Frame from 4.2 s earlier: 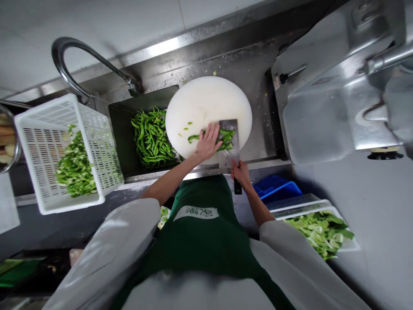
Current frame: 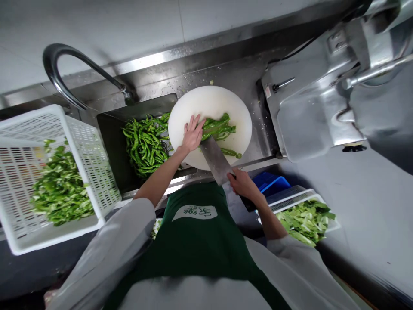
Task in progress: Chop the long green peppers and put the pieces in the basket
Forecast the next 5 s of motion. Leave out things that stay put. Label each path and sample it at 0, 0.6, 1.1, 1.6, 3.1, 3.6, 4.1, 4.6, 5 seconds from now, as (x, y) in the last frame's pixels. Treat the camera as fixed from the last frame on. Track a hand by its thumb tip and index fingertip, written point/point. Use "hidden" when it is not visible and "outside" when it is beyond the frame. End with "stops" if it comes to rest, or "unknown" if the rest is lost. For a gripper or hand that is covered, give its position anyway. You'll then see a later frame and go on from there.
steel cleaver: (216, 161) (248, 137) (234, 130) (222, 121) (199, 132) (190, 134) (185, 139) (185, 139) (196, 133)
batch of green peppers: (216, 131) (228, 146) (220, 143) (208, 145) (198, 148) (193, 151) stops
left hand: (203, 130)/(205, 120) (231, 155)/(225, 129) (221, 141)/(213, 127) (219, 139)/(210, 125) (200, 149)/(191, 137) (189, 149)/(180, 142) (186, 153)/(176, 144) (185, 153)/(178, 144) (187, 150)/(186, 148)
right hand: (228, 175)/(230, 180) (251, 160)/(251, 161) (245, 155)/(244, 153) (234, 140)/(234, 140) (213, 151)/(214, 150) (205, 155)/(206, 153) (199, 158)/(200, 157) (198, 155)/(200, 155) (208, 152)/(209, 151)

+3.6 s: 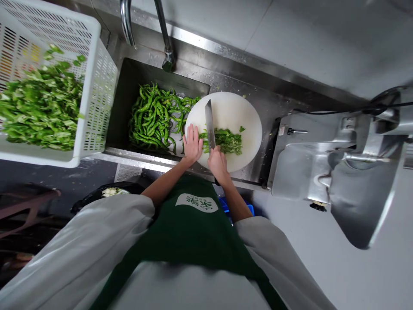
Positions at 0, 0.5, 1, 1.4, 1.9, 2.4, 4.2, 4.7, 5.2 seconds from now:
steel cleaver: (210, 126) (203, 128) (202, 128) (215, 128) (215, 121) (235, 138) hidden (241, 163) (250, 150)
batch of green peppers: (221, 140) (221, 141) (221, 141) (221, 141) (230, 141) (235, 142) (3, 106) hidden hidden
left hand: (201, 139)/(196, 127) (196, 140)/(192, 128) (196, 140)/(192, 129) (199, 139)/(197, 136) (207, 148)/(204, 137) (237, 146)/(231, 129) (3, 95)/outside (153, 120)/(157, 113) (232, 140)/(236, 127)
right hand: (213, 151)/(214, 151) (206, 151)/(206, 150) (205, 148)/(206, 149) (216, 150)/(216, 150) (221, 146)/(221, 146) (238, 162)/(238, 159) unknown

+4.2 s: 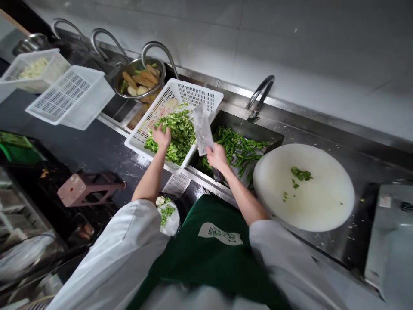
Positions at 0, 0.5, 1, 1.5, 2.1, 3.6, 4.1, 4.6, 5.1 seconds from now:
steel cleaver: hidden (334, 223) (339, 210) (252, 152) (282, 154) (290, 189) (289, 187) (336, 199) (343, 203)
handful of long green peppers: hidden hidden hidden hidden hidden hidden (231, 150) (303, 155) (316, 184)
long green pepper: hidden hidden hidden hidden hidden hidden hidden (299, 139) (316, 157)
left hand: (170, 125)/(166, 122) (247, 155)/(250, 150) (314, 191)/(319, 178) (264, 150)/(264, 140) (212, 166)/(214, 164) unknown

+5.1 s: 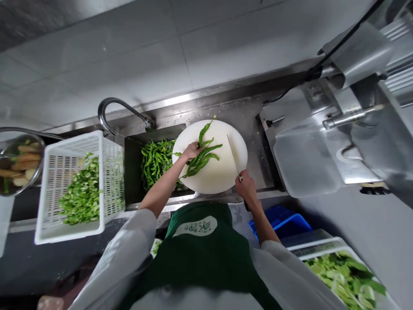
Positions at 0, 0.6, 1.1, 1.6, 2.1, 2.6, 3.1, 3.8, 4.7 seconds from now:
steel cleaver: (234, 155) (234, 154) (234, 153) (233, 152) (233, 151) (233, 151) (235, 150) (235, 152) (247, 152)
long green pepper: (203, 132) (184, 135) (167, 134) (207, 130) (200, 126) (200, 126) (200, 126) hidden hidden
long green pepper: hidden hidden hidden hidden (197, 160) (201, 183) (209, 170) (209, 170) hidden
left hand: (204, 148)/(202, 147) (176, 147)/(175, 141) (160, 132)/(165, 130) (205, 138)/(210, 137) (195, 159)/(197, 152) (195, 186)/(196, 179) (196, 148)/(188, 140) unknown
right hand: (239, 177)/(238, 175) (239, 177)/(239, 174) (238, 176)/(238, 173) (238, 174)/(239, 172) (239, 173)/(239, 171) (238, 172)/(239, 171) (240, 172)/(240, 171) (240, 172)/(240, 170) (248, 173)/(249, 172)

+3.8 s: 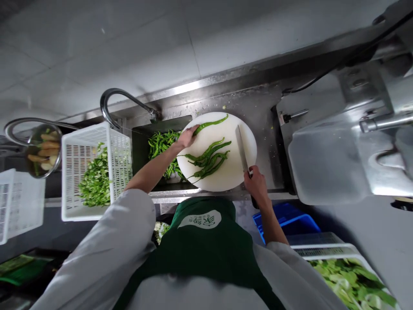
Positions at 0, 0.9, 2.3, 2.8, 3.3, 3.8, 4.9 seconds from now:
steel cleaver: (242, 150) (256, 150) (240, 148) (245, 150) (246, 152) (232, 160) (215, 126)
right hand: (246, 171)/(247, 169) (255, 173)/(256, 172) (245, 172)/(245, 170) (247, 172)/(248, 169) (247, 181)/(247, 180) (236, 187)/(236, 183) (227, 145)/(228, 144)

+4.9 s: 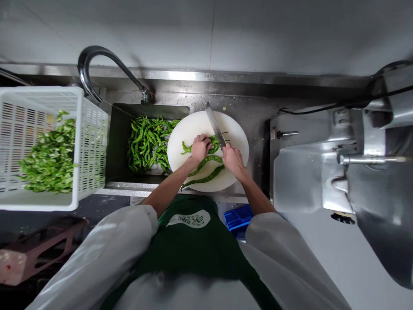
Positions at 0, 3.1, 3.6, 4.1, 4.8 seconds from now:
steel cleaver: (216, 127) (230, 164) (233, 165) (243, 170) (219, 159)
left hand: (211, 143)/(211, 143) (156, 192)/(159, 189) (155, 153)/(156, 153) unknown
right hand: (225, 149)/(225, 148) (229, 189)/(233, 182) (233, 190)/(235, 184) (238, 188)/(240, 186) (220, 186)/(223, 181)

